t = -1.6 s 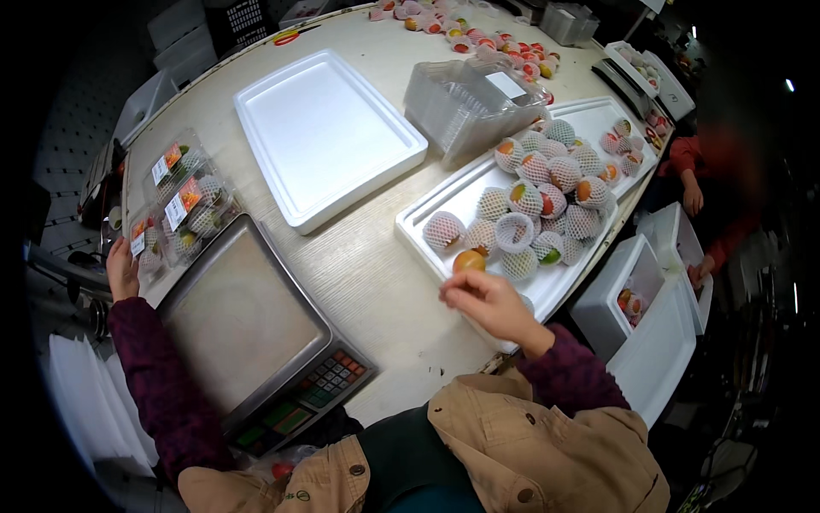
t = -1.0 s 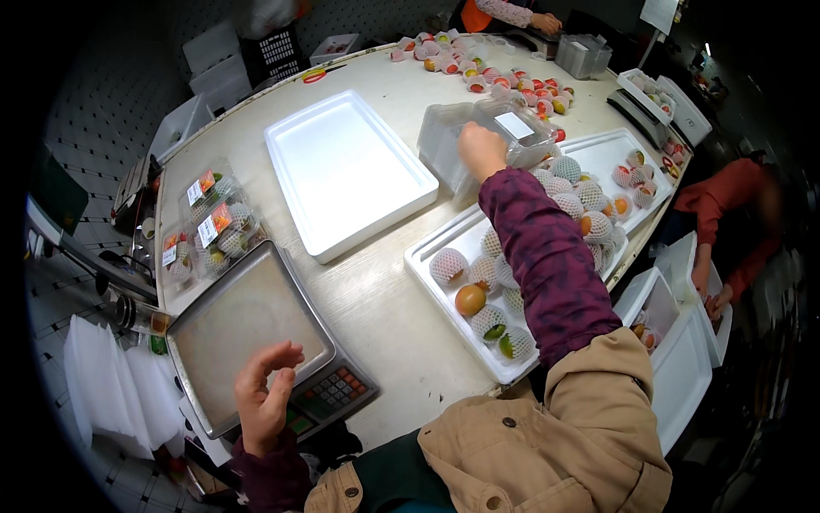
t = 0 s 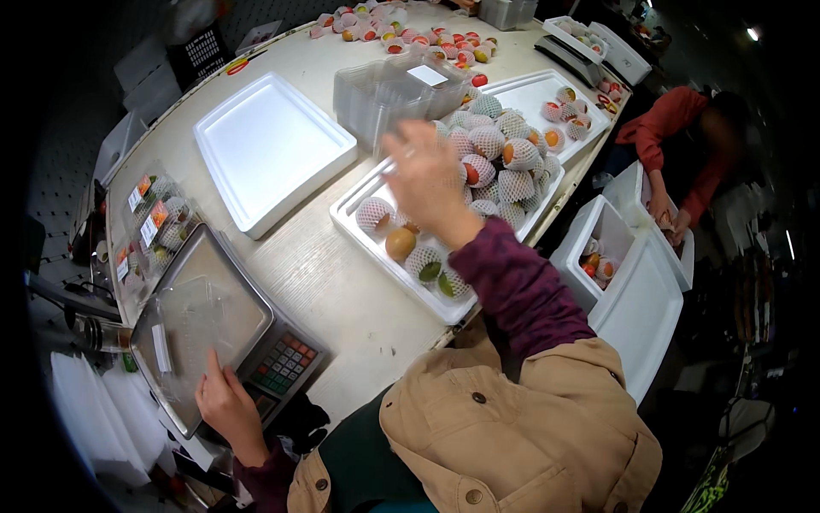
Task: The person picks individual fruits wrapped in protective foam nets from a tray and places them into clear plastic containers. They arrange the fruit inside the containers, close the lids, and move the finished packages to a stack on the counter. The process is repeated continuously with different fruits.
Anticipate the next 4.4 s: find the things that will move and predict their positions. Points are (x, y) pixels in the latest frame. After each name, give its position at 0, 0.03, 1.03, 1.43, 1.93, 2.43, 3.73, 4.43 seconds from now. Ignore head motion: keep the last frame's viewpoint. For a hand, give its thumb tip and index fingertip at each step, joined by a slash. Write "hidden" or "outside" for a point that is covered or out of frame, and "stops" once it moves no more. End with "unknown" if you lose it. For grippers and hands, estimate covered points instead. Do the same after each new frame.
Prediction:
orange tomato in foam net: hidden hidden (342, 328) (339, 341) (343, 350) (300, 370) (181, 300) (181, 300)
red-orange tomato in foam net: (374, 214) (374, 214) (374, 214) (374, 214) (374, 214) (374, 212) (200, 286) (200, 286)
green-orange tomato in foam net: (449, 171) (449, 171) (449, 171) (449, 171) (449, 171) (449, 171) (451, 159) (323, 318)
left hand: (226, 367)/(212, 344) (226, 364)/(211, 341) (333, 339)/(328, 314) (322, 357)/(325, 326) (324, 358)/(321, 346) (303, 386)/(276, 340) (313, 344)/(312, 326) (331, 332)/(306, 292)
right hand: (393, 176)/(397, 144) (427, 159)/(438, 129) (357, 313)/(357, 312) (352, 313)/(351, 311) (345, 349)/(340, 326) (379, 225)/(369, 201) (438, 171)/(445, 146) (351, 351)/(320, 305)

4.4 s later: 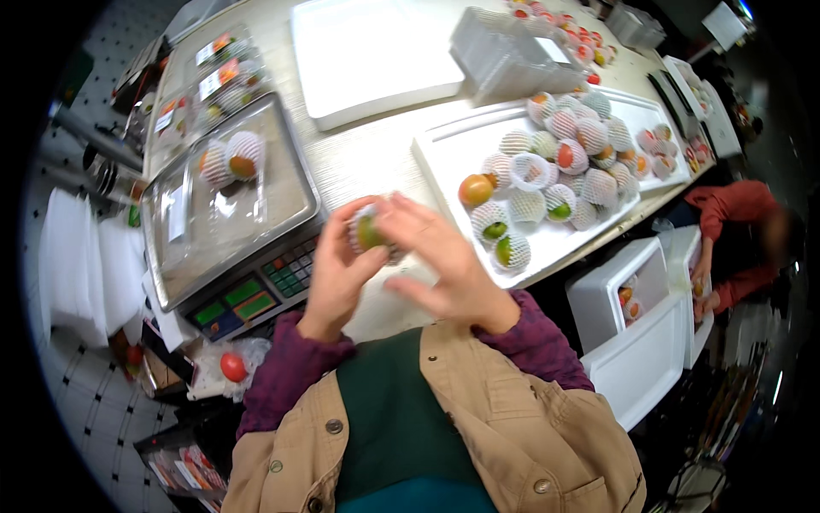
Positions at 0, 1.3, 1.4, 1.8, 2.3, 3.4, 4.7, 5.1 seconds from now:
clear labeled clamshell container: (215, 192) (215, 192) (215, 192) (215, 192) (215, 192) (215, 192) (155, 112) (172, 107)
green-orange tomato in foam net: (373, 232) (219, 220) (219, 220) (219, 220) (219, 220) (219, 220) (144, 134) hidden
green tomato in foam net: (516, 144) (385, 232) (379, 237) (376, 256) (364, 260) (257, 178) (167, 105) (182, 104)
left hand: (378, 249)/(365, 198) (377, 266)/(350, 227) (370, 268)/(347, 234) (339, 251)/(335, 244) (346, 268)/(335, 240) (132, 279)/(153, 266) (128, 132)/(135, 129) (165, 122)/(150, 130)
right hand: (393, 278)/(385, 215) (377, 243)/(376, 210) (378, 240)/(376, 213) (382, 248)/(371, 229) (374, 253)/(371, 230) (301, 105)/(302, 111) (362, 48)/(364, 29) (511, 49)/(523, 54)

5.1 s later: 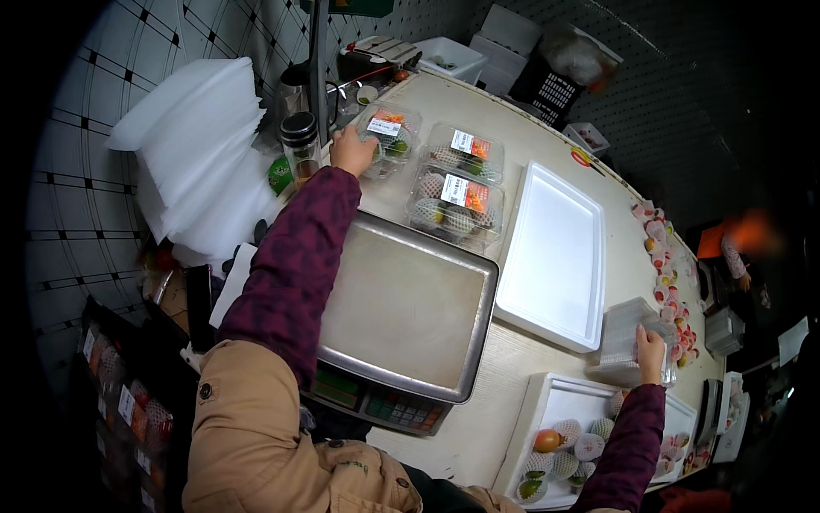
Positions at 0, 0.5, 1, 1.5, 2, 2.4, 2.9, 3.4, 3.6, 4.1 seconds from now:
clear labeled clamshell container: (643, 336) (644, 340) (446, 349) (485, 364) (425, 359) stops
green tomato in foam net: (397, 146) (416, 158) hidden hidden hidden hidden hidden hidden hidden hidden
red-green tomato in foam net: (613, 445) (613, 445) (613, 445) (614, 435) (536, 469) (509, 471) (501, 460) (446, 356) (436, 349) (432, 316)
yellow-orange tomato in foam net: (567, 429) (567, 429) (567, 429) (567, 429) (567, 429) (567, 429) (567, 429) (569, 433) (569, 422) (533, 408)
left hand: (372, 143)/(354, 130) (391, 271)/(397, 245) (398, 385)/(416, 371) (451, 417)/(484, 403) (507, 478)/(531, 458) (499, 449)/(500, 440) (482, 460)/(511, 441) (419, 370)/(445, 323) (412, 353)/(440, 323) (417, 323)/(422, 289)
right hand: (636, 335)/(640, 343) (662, 335)/(665, 335) (477, 420)/(493, 408) (606, 433)/(624, 434) (540, 471)/(542, 448) (523, 472)/(522, 451) (507, 466)/(505, 447) (564, 437)/(569, 416) (561, 429)/(572, 406) (553, 415)/(532, 402)

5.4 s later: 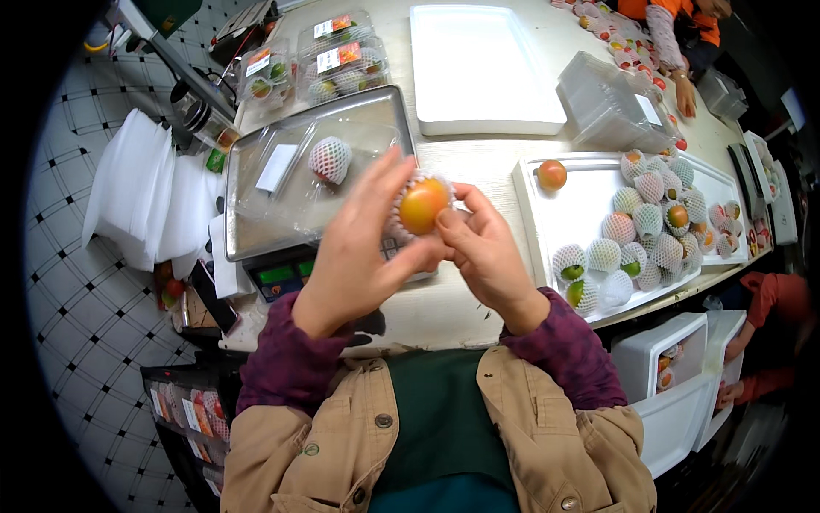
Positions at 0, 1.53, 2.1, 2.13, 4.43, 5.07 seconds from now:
yellow-orange tomato in foam net: (423, 205) (354, 152) stops
orange-green tomato: (551, 176) (497, 274) (520, 286) (521, 289) (306, 197) (306, 197)
white foam net sleeve: (615, 289) (625, 288) (631, 277) (628, 273) (306, 197) (306, 197)
green tomato in foam net: (603, 255) (603, 255) (603, 255) (603, 255) (503, 268) (493, 277)
left hand: (428, 243)/(411, 160) (485, 239)/(506, 252) (517, 311)/(516, 260) (518, 311)/(517, 262) (504, 286)/(513, 251) (477, 263)/(476, 250)
right hand: (429, 223)/(424, 191) (631, 302)/(633, 289) (623, 286)/(622, 270) (621, 283)/(620, 265) (525, 281)/(511, 236) (520, 279)/(493, 252)

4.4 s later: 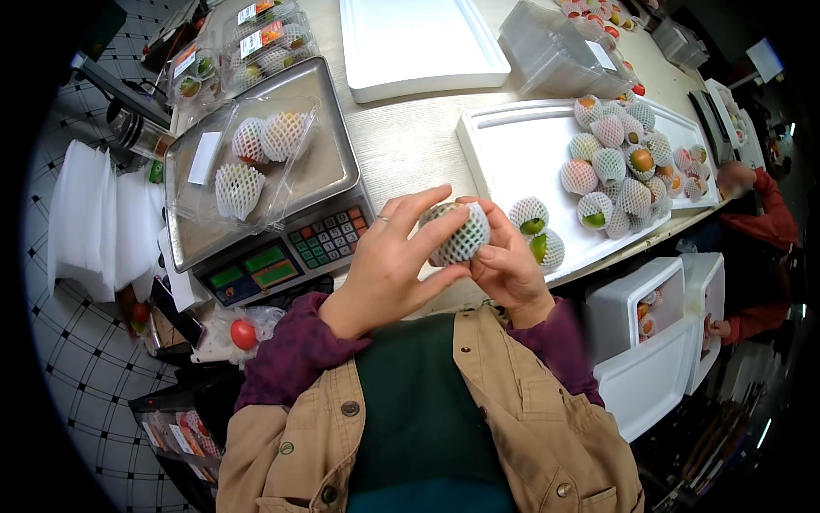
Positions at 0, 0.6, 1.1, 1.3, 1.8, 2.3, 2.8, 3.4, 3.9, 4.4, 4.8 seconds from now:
green tomato in foam net: (456, 232) (447, 244) (439, 251) (438, 241) (429, 218) (302, 139) (262, 161) (279, 158) stops
left hand: (456, 253)/(460, 214) (424, 231)/(422, 218) (420, 232)/(416, 227) (433, 247)/(420, 220) (418, 253)/(403, 203) (212, 220)/(207, 199) (271, 220)/(260, 218) (142, 298)/(155, 292) (169, 259)/(167, 248) (224, 219)/(222, 208) (241, 205)/(234, 188)
right hand: (480, 245)/(460, 197) (475, 243)/(443, 217) (463, 243)/(435, 228) (450, 239)/(437, 224) (416, 241)/(408, 182) (274, 172)/(272, 108) (242, 187)/(218, 142) (449, 86)/(423, 77) (598, 133)/(587, 121) (620, 217)/(619, 216) (537, 256)/(554, 225)

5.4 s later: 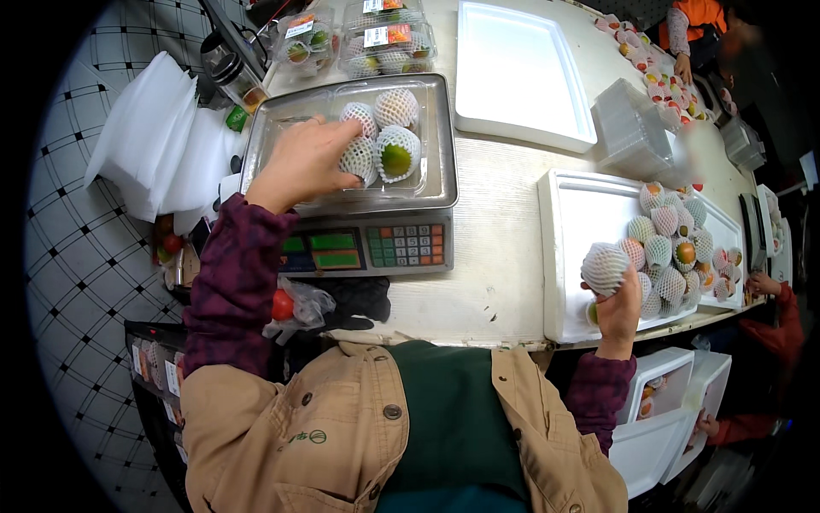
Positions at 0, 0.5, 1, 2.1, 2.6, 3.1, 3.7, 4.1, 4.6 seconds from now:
red-green tomato in foam net: (359, 119) (359, 119) (343, 118) (478, 292) (456, 302) (438, 299) (419, 296) (495, 275) (590, 269)
orange-green tomato: (359, 160) (338, 158) (358, 170) stops
white foam net sleeve: (359, 160) (338, 158) (358, 170) stops
green-orange tomato in foam net: (605, 268) (579, 261) (571, 255) (516, 256) (495, 273) (487, 241) (343, 125) stops
left hand: (347, 180)/(356, 131) (330, 173)/(333, 133) (334, 133)/(344, 99) (515, 276)/(509, 242) (486, 300)/(492, 270) (457, 264)/(453, 251) (413, 283)/(425, 277) (469, 281)/(474, 247) (325, 173)/(323, 145)
right hand: (615, 268)/(608, 247) (610, 245)/(575, 238) (556, 265)/(574, 240) (509, 278)/(537, 234) (520, 270)/(526, 257) (477, 262)/(485, 216) (400, 111)/(391, 70) (476, 300)/(481, 247) (582, 237)/(591, 204)

